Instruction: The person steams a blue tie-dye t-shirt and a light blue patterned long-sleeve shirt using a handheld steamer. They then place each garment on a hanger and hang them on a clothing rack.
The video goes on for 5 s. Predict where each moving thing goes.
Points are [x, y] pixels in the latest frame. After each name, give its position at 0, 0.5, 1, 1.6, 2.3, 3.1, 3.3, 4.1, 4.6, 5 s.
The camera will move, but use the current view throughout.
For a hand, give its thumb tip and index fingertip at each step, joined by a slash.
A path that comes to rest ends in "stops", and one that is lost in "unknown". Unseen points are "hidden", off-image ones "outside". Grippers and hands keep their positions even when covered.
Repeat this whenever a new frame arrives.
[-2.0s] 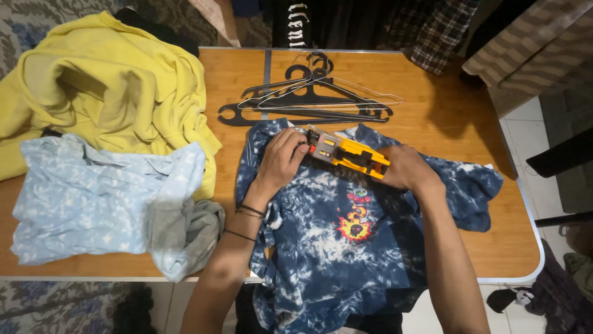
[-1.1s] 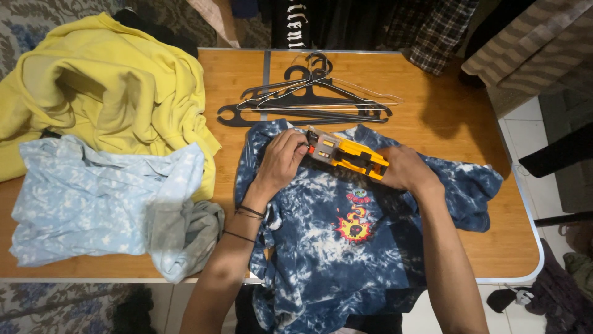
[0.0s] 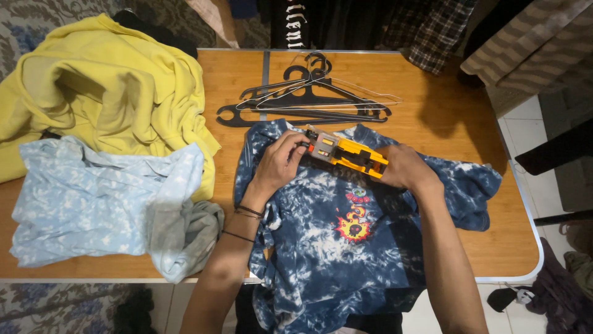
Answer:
left hand: [304, 146]/[305, 140] [303, 149]/[303, 140] [305, 146]/[304, 142] [305, 145]/[302, 143] [307, 148]/[302, 143] [315, 160]/[303, 145] [311, 157]/[303, 145] [309, 148]/[306, 146] stops

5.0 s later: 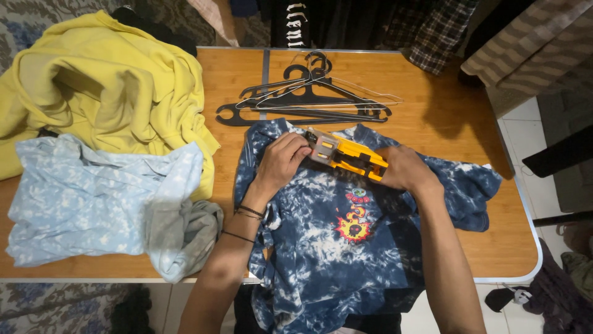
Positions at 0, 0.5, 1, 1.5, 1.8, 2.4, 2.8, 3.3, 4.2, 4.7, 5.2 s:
yellow handheld label gun: [356, 159] [357, 158] [356, 157] [357, 159] [357, 159] [358, 158] [356, 158] [356, 158] [374, 143] [359, 147] [415, 139]
right hand: [370, 179]/[375, 160] [373, 175]/[375, 159] [369, 179]/[374, 159] [373, 174]/[376, 161] [375, 174]/[376, 161] [373, 173]/[375, 161] [370, 176]/[375, 160] [373, 174]/[375, 159] [385, 171]/[381, 149] [381, 170]/[397, 168] [429, 168]/[439, 162]

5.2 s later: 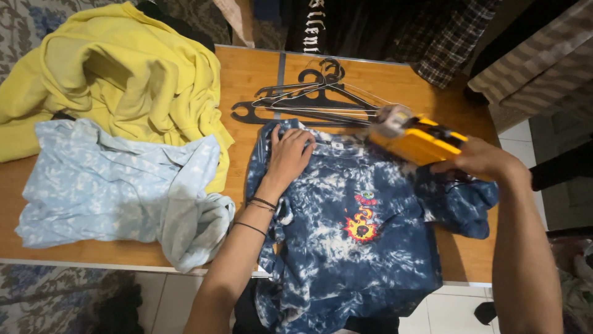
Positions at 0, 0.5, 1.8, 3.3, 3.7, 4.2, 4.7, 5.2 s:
yellow handheld label gun: [424, 142] [476, 123] [459, 119] [469, 116] stops
white wire hanger: [338, 101] [338, 101] [338, 101] [334, 91] [339, 97] [346, 111] [353, 111] [382, 116]
white wire hanger: [322, 100] [322, 100] [322, 100] [322, 95] [324, 99] [329, 107] stops
left hand: [314, 145]/[311, 144] [317, 149]/[317, 147] [317, 151]/[317, 147] [278, 112]/[268, 98] [281, 111]/[269, 106] [273, 107]/[266, 107] stops
right hand: [435, 171]/[445, 166] [464, 155]/[478, 152] [449, 146]/[479, 139] [366, 140]/[372, 131] [365, 141]/[369, 132] [363, 143]/[369, 134] [375, 103]/[391, 88] [380, 101]/[399, 118]

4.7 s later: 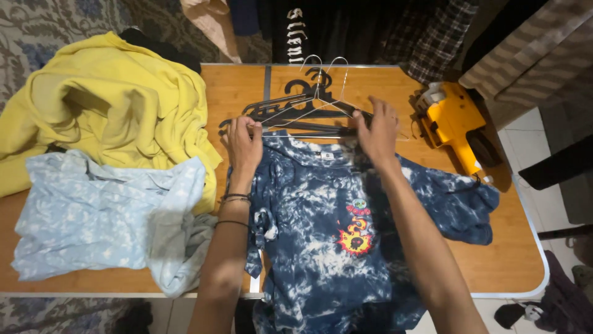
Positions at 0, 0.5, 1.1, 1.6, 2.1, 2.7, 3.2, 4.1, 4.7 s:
white wire hanger: [341, 121] [369, 123] [360, 158] [373, 154] [402, 152] [408, 105] [336, 77] [343, 122] [364, 135]
left hand: [258, 124]/[252, 124] [257, 124]/[251, 124] [259, 124]/[255, 122] [267, 129]/[257, 120] [299, 147]/[284, 135] [290, 152]/[281, 138] [295, 153]/[275, 143] [266, 129]/[258, 125] [292, 137]/[291, 131]
right hand: [359, 112]/[373, 96] [361, 110]/[383, 126] [372, 148]/[385, 165] [384, 143]/[385, 151] [398, 159]/[389, 148] [418, 139]/[424, 122] [405, 92]/[394, 93] [350, 97]/[345, 107] [374, 118]/[370, 121]

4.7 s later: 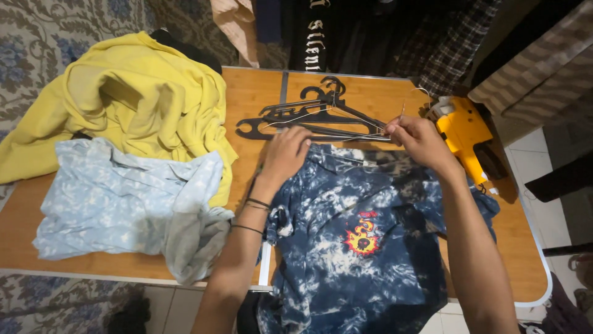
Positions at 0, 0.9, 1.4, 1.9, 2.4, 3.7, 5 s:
white wire hanger: [380, 144] [394, 148] [399, 145] [405, 139] [402, 141] [420, 129] [382, 90]
left hand: [308, 141]/[308, 135] [310, 133]/[308, 135] [302, 127]/[303, 129] [297, 123]/[301, 129] [296, 121]/[300, 125] [337, 118]/[334, 97] [250, 84]/[246, 88]
right hand: [391, 127]/[387, 131] [418, 133]/[414, 137] [426, 129]/[422, 133] [433, 118]/[431, 124] [431, 129]/[426, 133] [454, 94]/[443, 109] [512, 122]/[506, 124]

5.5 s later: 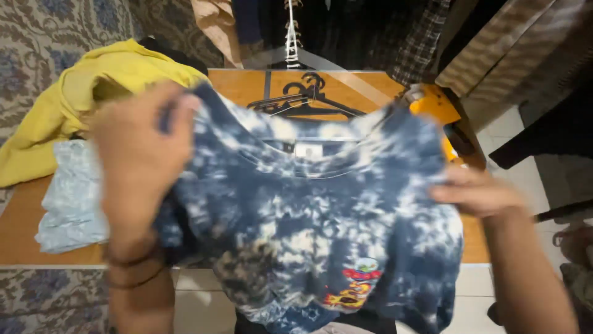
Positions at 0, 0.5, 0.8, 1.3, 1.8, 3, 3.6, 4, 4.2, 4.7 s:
blue tie-dye t-shirt: [313, 232] [313, 236] [316, 230] [313, 230] [312, 232] [313, 231] [309, 198] [304, 170] [309, 150] [300, 115]
white wire hanger: [310, 107] [307, 146] [313, 141] [310, 147] [319, 154] [315, 153] [314, 146] [313, 139] [319, 121] [325, 67]
left hand: [189, 99]/[183, 95] [257, 144]/[252, 140] [268, 143]/[264, 141] [273, 148]/[267, 150] [280, 151]/[273, 154] [278, 150]/[270, 154] [273, 144]/[267, 148] [265, 133]/[260, 137] [262, 113]/[253, 120] [245, 40]/[235, 47]
right hand: [434, 195]/[410, 186] [442, 219]/[436, 216] [419, 200]/[434, 194] [356, 147]/[362, 149] [349, 152]/[358, 158] [346, 150]/[355, 157] [347, 147]/[350, 149] [348, 141]/[353, 141] [356, 127]/[357, 127] [378, 89]/[390, 92]

